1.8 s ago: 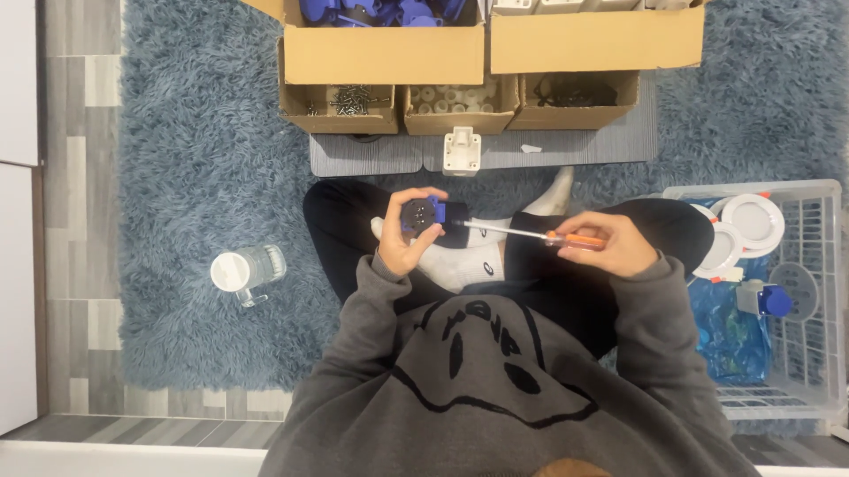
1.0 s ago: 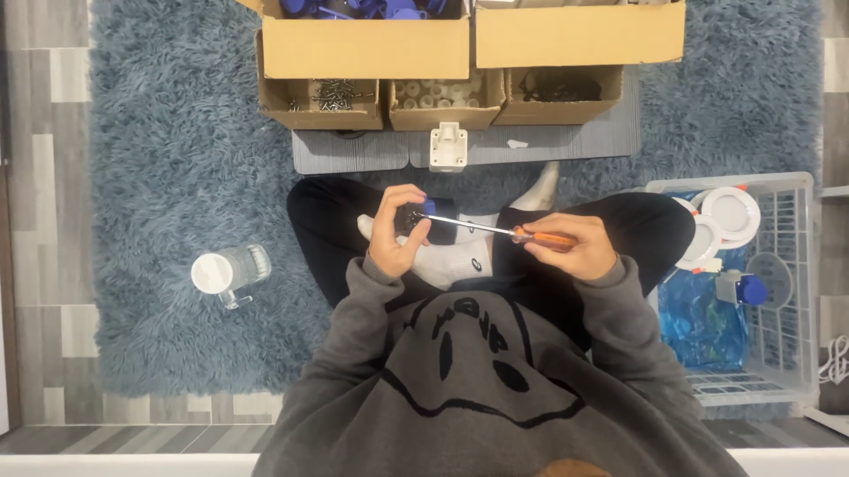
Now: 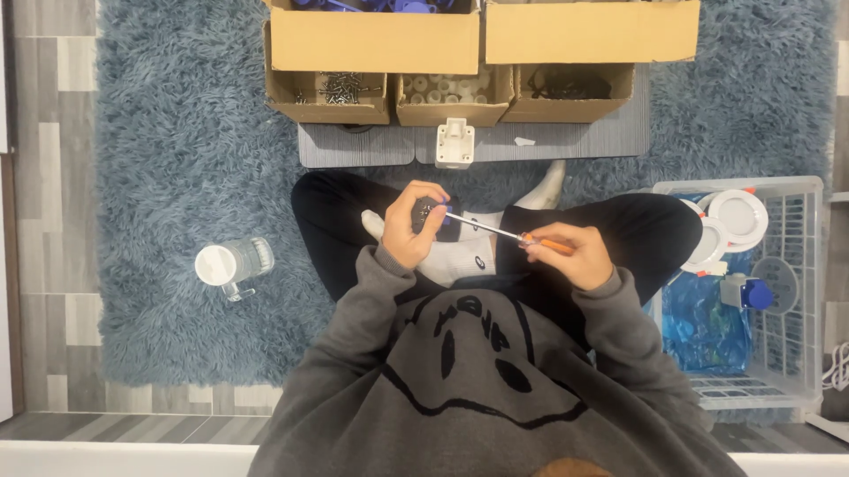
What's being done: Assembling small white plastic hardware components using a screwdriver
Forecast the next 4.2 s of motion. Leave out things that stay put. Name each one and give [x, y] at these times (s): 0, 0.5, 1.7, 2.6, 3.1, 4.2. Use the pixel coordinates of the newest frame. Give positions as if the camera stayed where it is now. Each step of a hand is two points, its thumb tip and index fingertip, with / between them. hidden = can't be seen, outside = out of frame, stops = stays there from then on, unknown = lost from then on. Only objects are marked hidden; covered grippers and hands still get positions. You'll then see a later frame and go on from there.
blue and black round socket: [428, 213] [423, 208] [418, 207] [419, 199] [421, 196] [424, 194]
orange-handled screwdriver: [524, 238] [525, 236] [513, 246] [514, 245] [513, 241] [507, 245]
left hand: [444, 203]/[441, 202] [443, 203]/[439, 202] [440, 195]/[436, 204] [448, 188]/[434, 191] [453, 186]/[432, 193] [455, 187]/[440, 191]
right hand: [525, 251]/[524, 239] [530, 246]/[534, 230] [511, 256]/[508, 244] [514, 256]/[519, 243] [517, 247]/[521, 233] [517, 250]/[508, 246]

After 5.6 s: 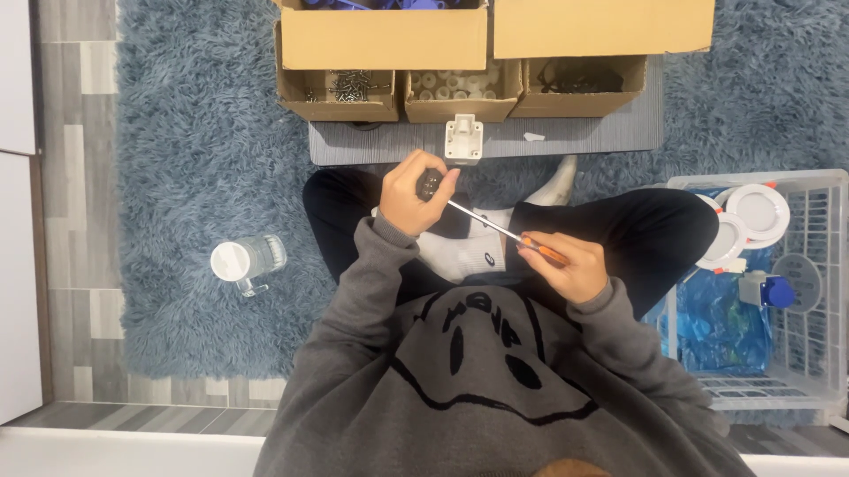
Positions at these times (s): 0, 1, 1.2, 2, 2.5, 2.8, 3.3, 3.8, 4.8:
blue and black round socket: [430, 184] [432, 183] [431, 184] [395, 188] [444, 213] [461, 220] [475, 232] [481, 243] [481, 245]
orange-handled screwdriver: [521, 240] [509, 246] [510, 245] [506, 241] [493, 225] [477, 242] [469, 252] stops
left hand: [458, 168]/[446, 178] [461, 168]/[445, 179] [458, 169]/[444, 181] [416, 172]/[414, 180] [464, 235]/[457, 195] [481, 236]/[472, 205] [467, 221]/[493, 223] [467, 219]/[489, 230] [462, 215]/[482, 228]
right hand: [524, 251]/[526, 239] [518, 251]/[510, 246] [520, 253]/[511, 247] [508, 251]/[500, 239] [493, 249]/[487, 234] [477, 269]/[482, 257] [475, 254]/[492, 206] [466, 260]/[477, 218] [476, 274]/[480, 232]

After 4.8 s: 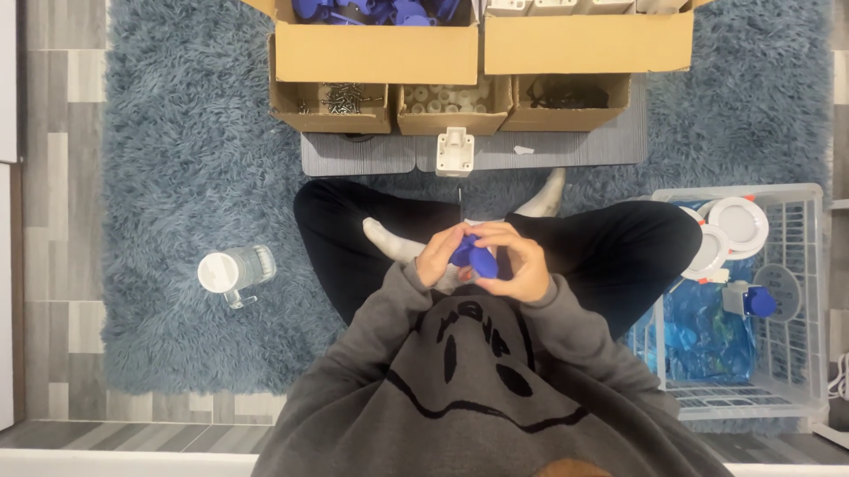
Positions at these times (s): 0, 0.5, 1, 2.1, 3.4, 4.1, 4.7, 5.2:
blue and black round socket: [475, 256] [473, 242] [475, 235] [482, 236] stops
left hand: [457, 227]/[476, 239] [468, 249]/[478, 226] [484, 260]/[475, 215] [476, 246]/[480, 215] [481, 255]/[479, 217] [460, 232]/[479, 221] [477, 254]/[477, 214] [479, 256]/[478, 220]
right hand: [471, 284]/[475, 243] [475, 265]/[488, 220] [491, 244]/[493, 222] [490, 249]/[488, 222] [488, 245]/[490, 220] [485, 250]/[486, 239] [488, 243]/[493, 217] [480, 256]/[486, 229]

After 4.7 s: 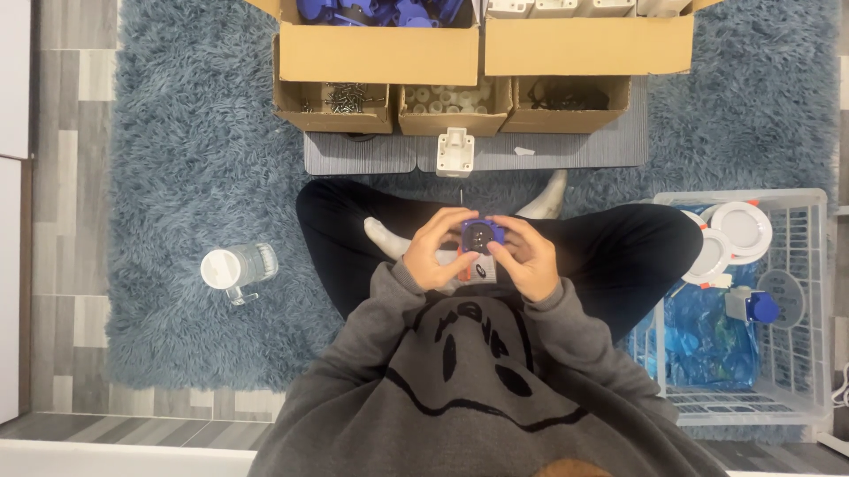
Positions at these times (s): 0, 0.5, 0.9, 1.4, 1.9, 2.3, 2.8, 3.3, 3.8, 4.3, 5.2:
blue and black round socket: [480, 236] [481, 239] [481, 240] [479, 244] [479, 237] [478, 236] [477, 236] [477, 239] [478, 237] [437, 191] hidden
left hand: [477, 254]/[476, 214] [479, 256]/[477, 220] [481, 260]/[477, 225] [471, 247]/[473, 222] [480, 260]/[477, 220] [476, 254]/[476, 225] [478, 255]/[475, 222] [471, 241]/[470, 215] [480, 256]/[474, 219] [440, 195]/[417, 176] [418, 136]/[402, 118]
right hand: [487, 244]/[492, 217] [479, 257]/[485, 229] [490, 246]/[481, 223] [476, 261]/[477, 235] [481, 251]/[485, 218] [488, 245]/[484, 218] [488, 244]/[488, 214] [481, 253]/[481, 235] [483, 250]/[486, 218] [496, 249]/[489, 216] [507, 230]/[509, 210]

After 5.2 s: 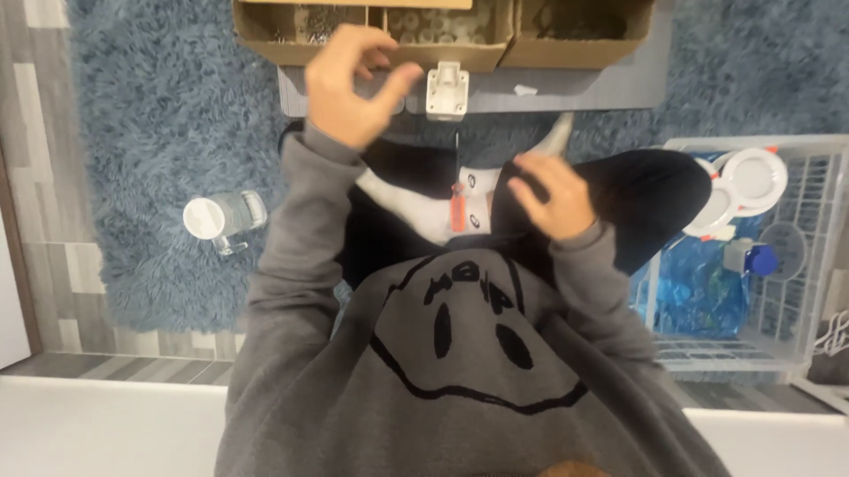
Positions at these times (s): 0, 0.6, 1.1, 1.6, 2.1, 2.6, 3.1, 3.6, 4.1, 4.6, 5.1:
white square plastic housing: [447, 91] [456, 91] [465, 97] [468, 97] [466, 98] [464, 100] [464, 102] [463, 106] [465, 109] [464, 120] [457, 117]
small white plastic piece: [525, 90] [519, 88] [514, 86] hidden hidden hidden hidden hidden hidden hidden [508, 87]
left hand: [415, 70]/[393, 45] [488, 116]/[443, 63] [486, 121]/[460, 70] [491, 121]/[461, 73] [489, 113]/[459, 72] [492, 114]/[459, 74] [489, 114]/[460, 75] [489, 117]/[459, 78] [485, 124]/[457, 80] [488, 135]/[458, 91] [470, 141]/[437, 102]
right hand: [514, 184]/[517, 160] [516, 113]/[518, 96] [521, 95]/[516, 93] [470, 85]/[466, 82] [465, 89]/[461, 87] [467, 82]/[463, 81] [466, 85]/[461, 86] [466, 81]/[460, 80] [466, 90]/[462, 79] [464, 99]/[458, 90] [518, 100]/[519, 93]

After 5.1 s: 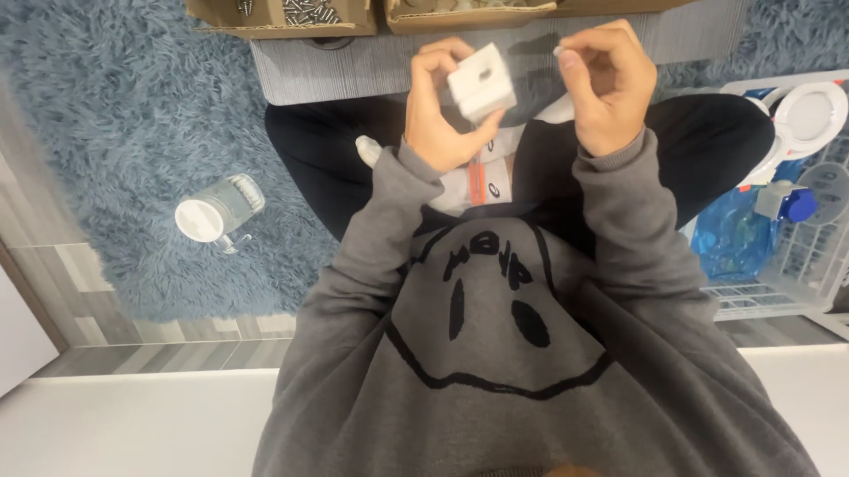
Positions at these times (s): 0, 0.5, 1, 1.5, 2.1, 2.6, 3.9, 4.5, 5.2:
white square plastic housing: [482, 83] [503, 71] [499, 72] [496, 63] [496, 61] [496, 61] [501, 58] [502, 108] [502, 127]
small white plastic piece: [557, 50] [540, 67] hidden hidden hidden hidden hidden hidden [541, 68]
left hand: [498, 111]/[456, 68] [510, 102]/[492, 43] [504, 103]/[488, 44] [504, 91]/[491, 30] [500, 83]/[494, 23] [496, 88]/[494, 23] [499, 93]/[498, 27] [511, 125]/[500, 55] [510, 167]/[490, 80]
right hand: [564, 56]/[566, 48] [541, 70]/[544, 60] [530, 89]/[523, 85] [520, 53]/[514, 45] [503, 35]/[500, 32] [507, 31]/[503, 31] [509, 74]/[501, 69] [549, 53]/[541, 59] [505, 158]/[510, 95]

